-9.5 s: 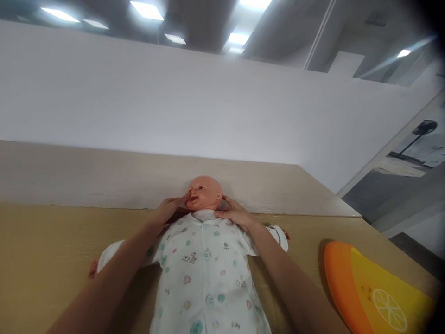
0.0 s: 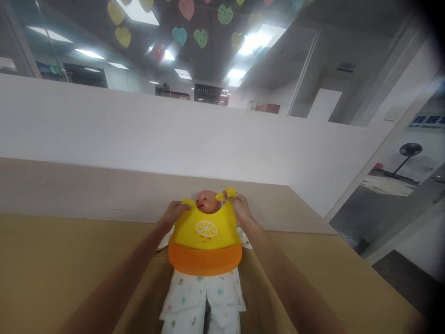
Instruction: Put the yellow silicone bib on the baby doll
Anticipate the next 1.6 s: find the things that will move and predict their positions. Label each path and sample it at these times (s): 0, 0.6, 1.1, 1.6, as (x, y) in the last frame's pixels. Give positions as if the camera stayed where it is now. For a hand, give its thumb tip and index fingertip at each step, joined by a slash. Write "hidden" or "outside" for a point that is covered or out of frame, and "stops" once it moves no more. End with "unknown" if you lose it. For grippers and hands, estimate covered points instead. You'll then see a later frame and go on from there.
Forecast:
right hand: (226, 196)/(224, 193) (227, 208)/(227, 203) (224, 206)/(220, 206) (223, 208)/(221, 206)

